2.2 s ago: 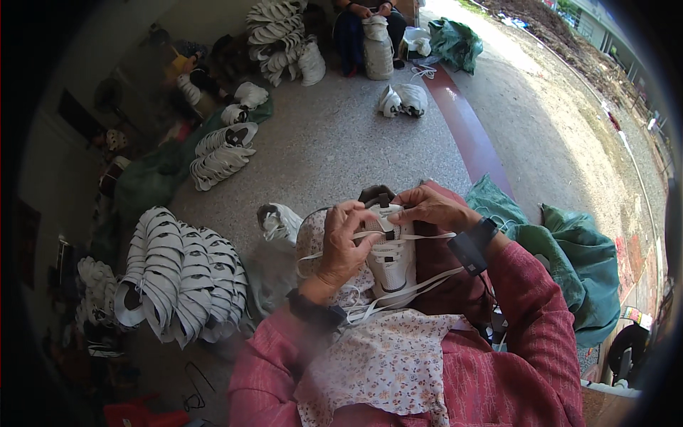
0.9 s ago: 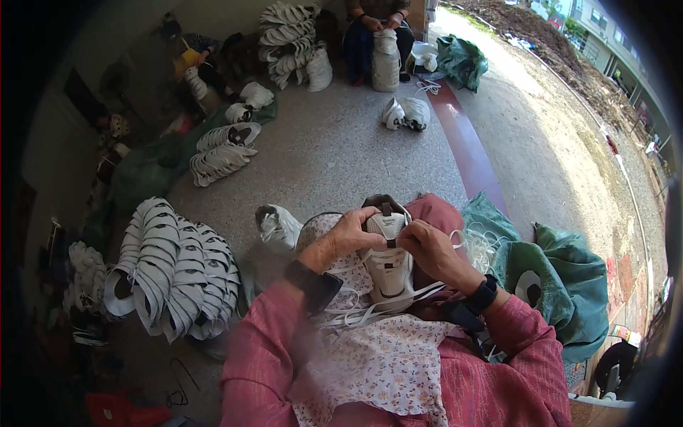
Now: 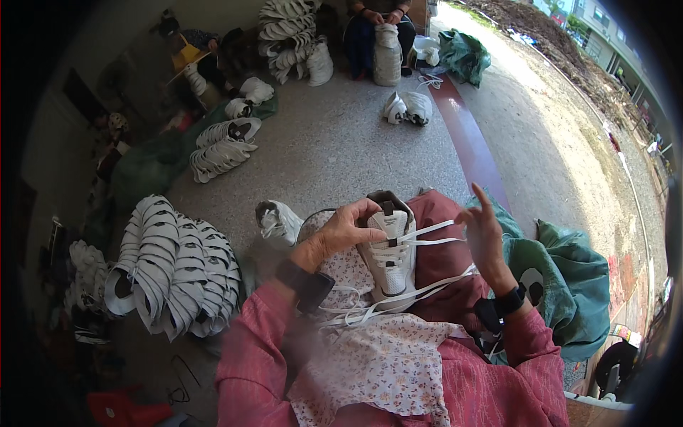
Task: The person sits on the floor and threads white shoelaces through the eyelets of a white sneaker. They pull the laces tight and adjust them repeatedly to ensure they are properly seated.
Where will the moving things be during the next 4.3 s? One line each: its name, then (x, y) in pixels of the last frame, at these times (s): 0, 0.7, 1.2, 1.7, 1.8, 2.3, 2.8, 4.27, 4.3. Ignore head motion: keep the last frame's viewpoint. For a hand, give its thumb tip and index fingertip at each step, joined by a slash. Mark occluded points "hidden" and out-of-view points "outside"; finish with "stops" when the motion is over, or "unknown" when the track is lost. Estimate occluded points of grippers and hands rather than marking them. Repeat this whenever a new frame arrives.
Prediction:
white shoelace: (414, 239) (408, 239) (405, 244) (403, 246) (402, 246) (398, 246) (398, 246) (393, 248) (392, 247)
left hand: (387, 236)/(387, 216) (388, 243)/(393, 222) (386, 243)/(392, 222) (383, 247)/(390, 221) (383, 247)/(389, 221) (382, 249)/(381, 241) (384, 247)/(383, 241) (379, 243)/(379, 235) (379, 243)/(379, 235)
right hand: (472, 214)/(471, 195) (411, 245)/(412, 240) (404, 245)/(404, 245) (406, 244)/(406, 241) (405, 244)/(407, 242) (404, 242)/(405, 240) (404, 242)/(405, 239) (410, 252)/(405, 241) (411, 252)/(405, 241)

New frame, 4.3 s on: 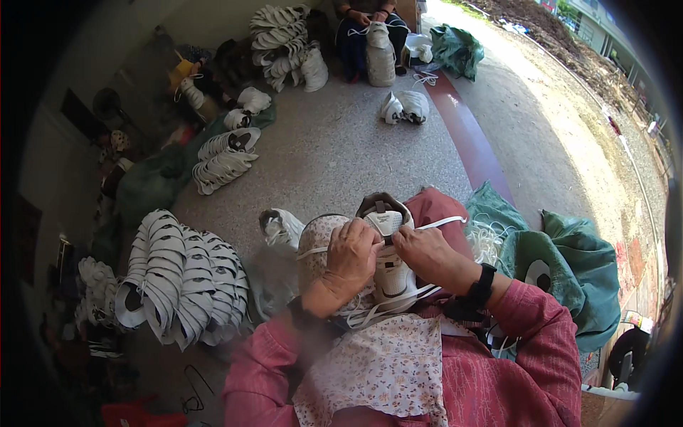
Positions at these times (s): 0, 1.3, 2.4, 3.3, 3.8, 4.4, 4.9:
white shoelace: (390, 249) (384, 248) (386, 245) (392, 243) (402, 240) (401, 247) (402, 247)
left hand: (376, 245)/(375, 237) (367, 239)/(362, 253) (271, 239)/(270, 250) (343, 232)/(343, 226) (395, 233)/(396, 227) stops
right hand: (409, 252)/(402, 242) (407, 239)/(406, 239) (468, 213)/(463, 218) (541, 244)/(536, 243) (463, 216)/(460, 213) (416, 241)/(414, 242) (411, 241)/(412, 243)

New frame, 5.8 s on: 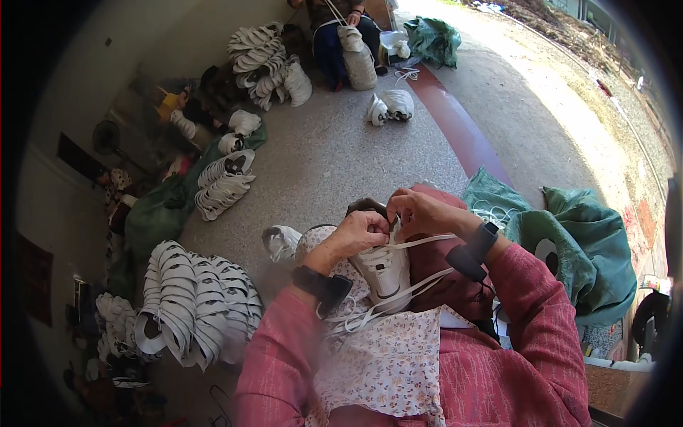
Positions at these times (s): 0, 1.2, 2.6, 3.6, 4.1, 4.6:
white sneaker with brown lining: (384, 259) (379, 258) (370, 259) (377, 260) (379, 255) (382, 256)
white shoelace: (393, 247) (359, 249) (362, 251) (363, 255) (381, 235) (385, 232)
left hand: (387, 239)/(387, 235) (314, 259)/(332, 252) (346, 253)/(347, 254) (354, 256)/(351, 240) (364, 259)/(360, 250) (378, 249)/(363, 247)
right hand: (400, 242)/(392, 223) (376, 231)/(381, 227) (377, 256)/(374, 248) (361, 241)/(360, 240) (400, 178)/(401, 178) (398, 174)/(392, 182)

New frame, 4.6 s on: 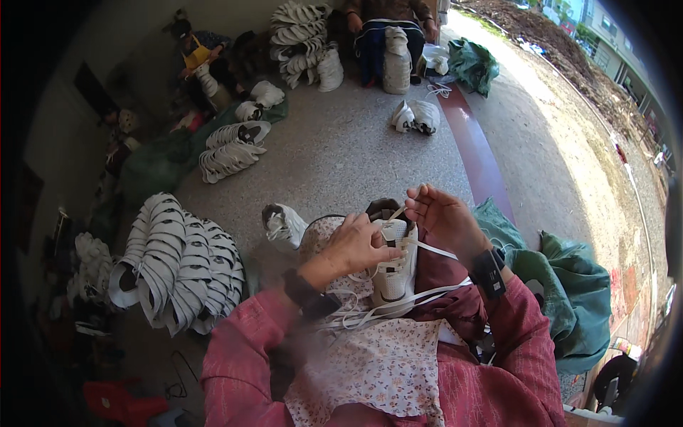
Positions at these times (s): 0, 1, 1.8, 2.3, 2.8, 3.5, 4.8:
left hand: (390, 252)/(375, 246) (382, 260)/(388, 244) (368, 255)/(369, 247) (374, 268)/(370, 260) (375, 265)/(374, 254) (377, 257)/(381, 241) (390, 245)/(389, 228)
right hand: (430, 184)/(423, 190) (529, 177)/(522, 171) (501, 187)/(492, 184) (425, 260)/(428, 252) (468, 192)/(462, 189) (407, 248)/(408, 244) (427, 231)/(418, 238)

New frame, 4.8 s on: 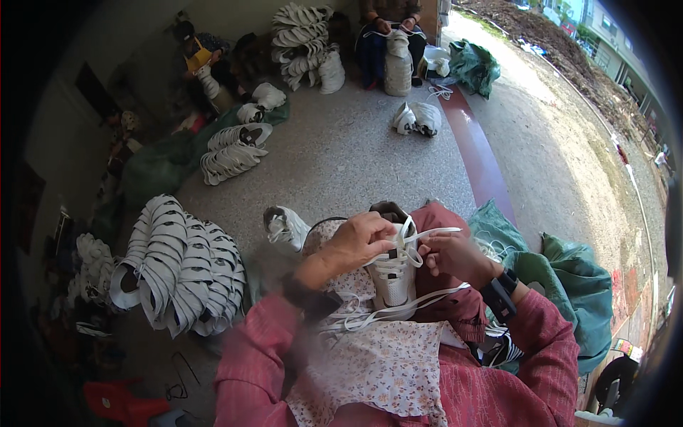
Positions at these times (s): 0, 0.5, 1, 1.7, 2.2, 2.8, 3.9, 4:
white shoelace: (403, 241) (402, 230) (382, 236) (391, 226) (394, 229) (374, 232) (371, 237) (371, 237)
left hand: (392, 248)/(391, 231) (414, 232)/(407, 232) (407, 192)/(407, 218) (393, 166)/(401, 192) (403, 172)/(407, 189) (293, 173)/(309, 181) (268, 171)/(284, 174) (262, 176)/(278, 178)
right hand: (428, 234)/(419, 241) (423, 195)/(410, 200) (393, 250)/(385, 254) (411, 221)/(402, 219) (384, 264)/(376, 257) (434, 194)/(429, 201) (415, 193)/(408, 201) (421, 192)/(414, 201)

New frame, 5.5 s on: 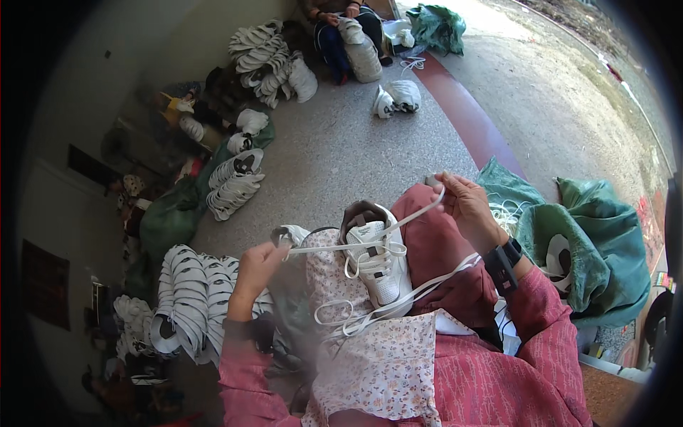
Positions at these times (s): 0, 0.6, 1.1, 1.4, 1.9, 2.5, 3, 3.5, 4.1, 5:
white shoelace: (376, 242) (390, 246) (392, 246) (393, 247) (392, 246) (370, 245) (359, 244) (362, 240) (346, 244) (366, 250)
left hand: (284, 255)/(276, 263) (382, 236)/(386, 229) (384, 236)/(387, 231) (383, 236)/(387, 231) (383, 232)/(382, 229) (321, 240)/(318, 237) (326, 249)/(340, 244) (296, 233)/(307, 228) (269, 241)/(275, 234) (338, 251)/(339, 254)
right hand: (446, 174)/(437, 180) (411, 242)/(411, 247) (403, 228)/(404, 238) (396, 228)/(395, 238) (398, 213)/(396, 232) (408, 231)/(394, 219) (400, 239)/(399, 236) (393, 235)/(399, 225) (372, 229)/(364, 226) (361, 238)/(359, 233)

